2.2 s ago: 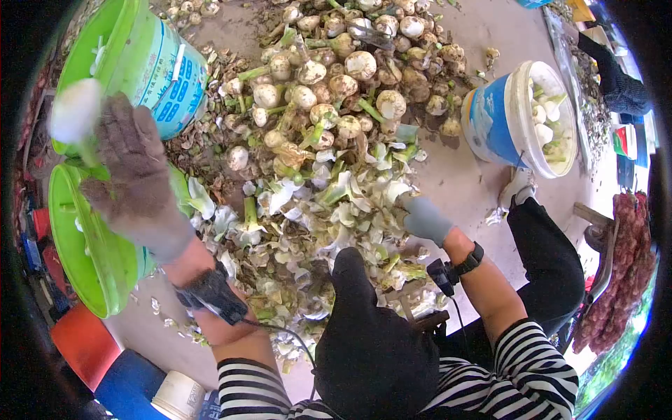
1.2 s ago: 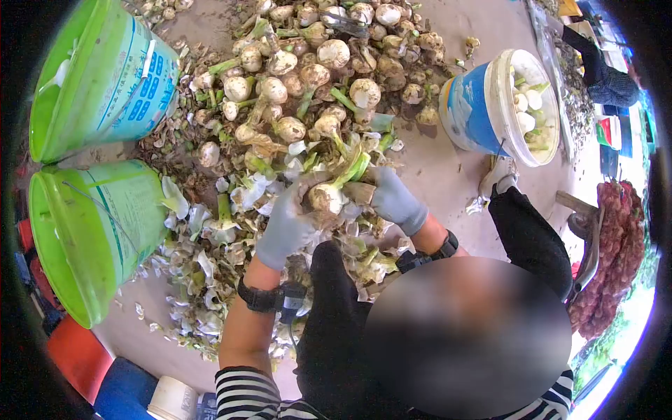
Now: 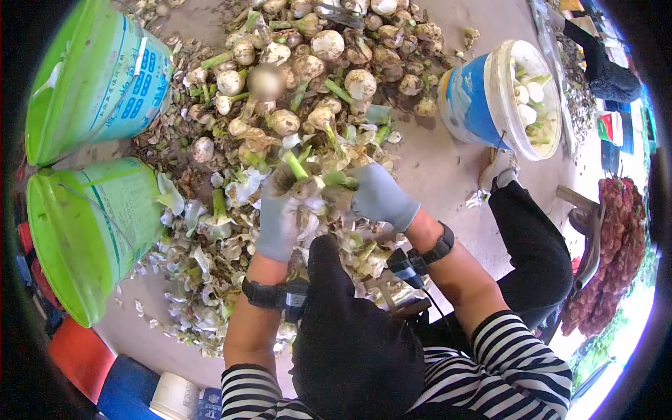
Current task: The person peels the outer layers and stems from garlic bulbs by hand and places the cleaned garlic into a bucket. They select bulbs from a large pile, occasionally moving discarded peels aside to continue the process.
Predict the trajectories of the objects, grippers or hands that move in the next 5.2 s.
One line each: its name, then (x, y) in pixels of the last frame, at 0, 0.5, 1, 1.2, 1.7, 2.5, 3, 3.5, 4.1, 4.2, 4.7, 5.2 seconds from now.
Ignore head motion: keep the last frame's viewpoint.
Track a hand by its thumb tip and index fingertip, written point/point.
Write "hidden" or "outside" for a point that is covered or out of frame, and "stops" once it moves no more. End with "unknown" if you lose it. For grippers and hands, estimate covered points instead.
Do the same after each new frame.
garlic bulb with green stem: (309, 191) (303, 188) (291, 172) (303, 181) (47, 254) hidden hidden hidden hidden hidden hidden hidden
small garlic bulb with long stem: (321, 119) (321, 119) (321, 119) (321, 119) (321, 119) (321, 119) (321, 119) (316, 137) (329, 170) (332, 170) (321, 166) (299, 171)
left hand: (310, 183)/(305, 166) (280, 173)/(293, 162) (268, 165)/(289, 159) (271, 170)/(290, 162) (90, 247)/(92, 194) (292, 146)/(308, 137) (267, 150)/(279, 141) (309, 157)/(303, 128) (343, 193)/(327, 154) (342, 192)/(326, 153) (319, 165)/(312, 145) (291, 160)/(296, 151)
right hand: (332, 200)/(338, 189) (346, 194)/(338, 186) (404, 177)/(375, 168) (345, 184)/(339, 158) (360, 185)/(351, 175) (351, 117)/(342, 112) (338, 155)/(336, 142) (340, 139)/(337, 128) (355, 173)/(343, 158) (355, 172)/(343, 158) (352, 184)/(341, 169) (363, 187)/(348, 169)

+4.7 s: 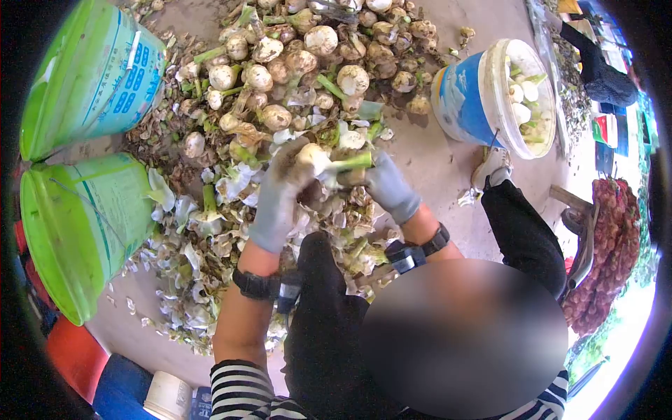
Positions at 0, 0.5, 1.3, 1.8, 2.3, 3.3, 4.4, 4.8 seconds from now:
small garlic bulb with long stem: (312, 161) (289, 166) (304, 170) (294, 163) (316, 159) (325, 162) (326, 172) (374, 159)
left hand: (310, 160)/(303, 140) (282, 154)/(287, 145) (281, 159)/(291, 149) (269, 155)/(287, 144) (293, 151)/(306, 141) (307, 169)/(308, 154) (301, 176)/(307, 158) (360, 163)/(365, 137)
right hand: (342, 180)/(332, 164) (354, 183)/(339, 164) (357, 180)/(346, 157) (362, 173)/(362, 156) (346, 169)/(337, 152) (345, 171)/(349, 163) (348, 169)/(339, 163) (379, 182)/(369, 144)

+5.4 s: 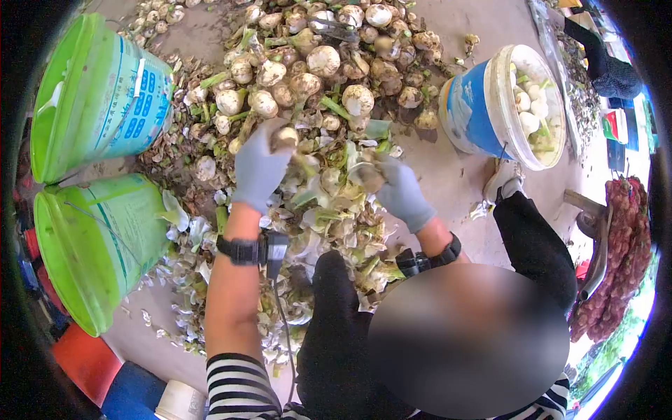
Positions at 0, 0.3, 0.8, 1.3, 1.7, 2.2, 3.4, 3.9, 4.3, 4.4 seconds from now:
large garlic bulb with green stem: (285, 139) (328, 171) (320, 198) (326, 203) (320, 204) (323, 198) (308, 199) (301, 207) (305, 211) (308, 212)
left hand: (291, 148)/(283, 126) (322, 184)/(310, 161) (334, 226)/(320, 172) (329, 223)/(327, 177) (336, 221)/(314, 174) (309, 191)/(307, 170) (295, 193)/(293, 176) (285, 201)/(290, 188) (291, 205)/(292, 192) (287, 209)/(291, 195)
right hand: (363, 180)/(365, 157) (335, 178)/(336, 162) (341, 195)/(335, 185) (344, 193)/(338, 184) (346, 197)/(339, 191) (354, 215)/(339, 204) (365, 209)/(361, 200) (346, 206)/(350, 202) (319, 213)/(332, 208) (327, 212)/(336, 207)

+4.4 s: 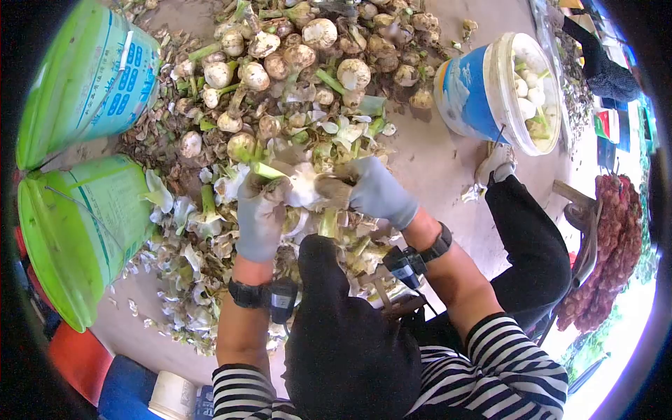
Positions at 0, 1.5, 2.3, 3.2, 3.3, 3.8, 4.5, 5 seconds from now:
large garlic bulb with green stem: (301, 186) (283, 172) hidden hidden hidden hidden hidden hidden
greenish garlic bulb with thick stem: (242, 146) (242, 146) (278, 166) (303, 174) (307, 166) (276, 164) (268, 175) (288, 186)
left hand: (279, 182)/(283, 168) (255, 186)/(259, 162) (281, 171)/(285, 145) (299, 171)/(302, 150) (301, 172)/(302, 149) (270, 158)/(278, 148) (243, 162)/(266, 151) (265, 172)/(277, 155)
right hand: (322, 187)/(331, 182) (344, 160)/(344, 158) (315, 188)/(322, 157) (347, 178)/(337, 172) (354, 176)/(343, 171) (357, 204)/(340, 185) (386, 185)/(369, 172) (317, 180)/(315, 170)

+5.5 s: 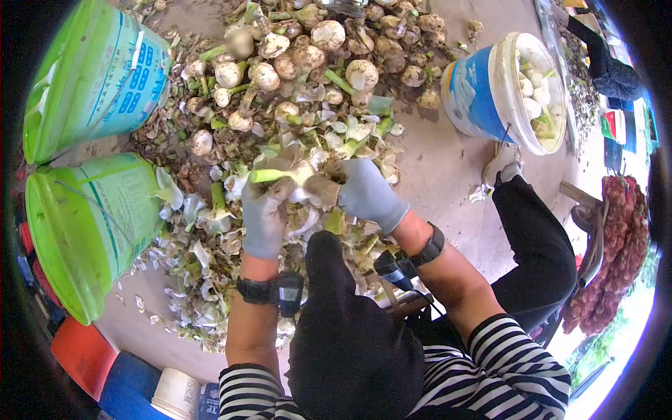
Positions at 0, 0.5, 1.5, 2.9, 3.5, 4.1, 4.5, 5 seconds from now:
greenish garlic bulb with thick stem: (301, 180) (76, 240) hidden hidden hidden hidden hidden hidden
pinkish white garlic bulb: (202, 143) (202, 143) (204, 142) (311, 184) (281, 180) (291, 185) (273, 166) (27, 230)
left hand: (288, 185)/(284, 164) (96, 262)/(90, 201) (204, 142)/(193, 135) (290, 166)/(313, 160) (274, 175)/(280, 161) (261, 170)/(277, 158) (250, 165)/(266, 155) (78, 249)/(80, 187)
right hand: (321, 187)/(325, 179) (349, 181)/(356, 153) (307, 175)/(305, 182) (339, 183)/(331, 173) (354, 198)/(339, 194) (344, 189)/(337, 186) (332, 196)/(339, 165) (379, 101)/(396, 80)

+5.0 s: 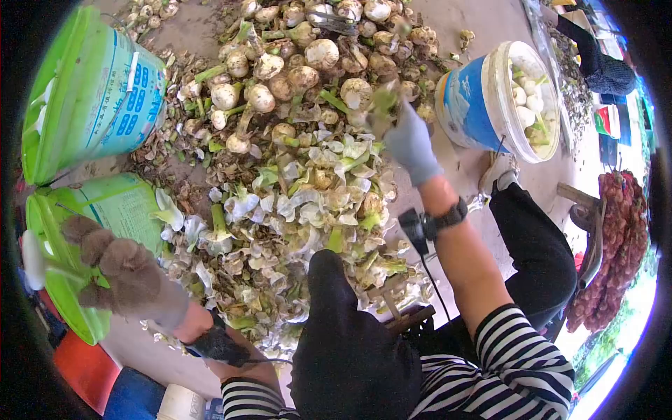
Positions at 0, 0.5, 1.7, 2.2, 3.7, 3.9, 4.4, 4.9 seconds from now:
large round dirty garlic bulb: (357, 93) (323, 167) (315, 197) (311, 194) (38, 137) (38, 123) hidden hidden
small brownish garlic bulb with green stem: (357, 117) (357, 117) (357, 117) (357, 117) (357, 117) (357, 117) (337, 152) (328, 192)
left hand: (86, 278)/(84, 217) (325, 176)/(312, 148) (309, 178)/(307, 167) (309, 193)/(301, 174) (69, 174)/(86, 129) (131, 147)/(152, 121) (332, 173)/(322, 143) (326, 197)/(321, 168)
right hand: (374, 120)/(390, 98) (356, 163)/(352, 149) (346, 212)/(335, 200) (330, 207)/(348, 192) (382, 211)/(388, 197) (396, 146)/(406, 138) (347, 140)/(347, 130) (349, 179)/(342, 173)

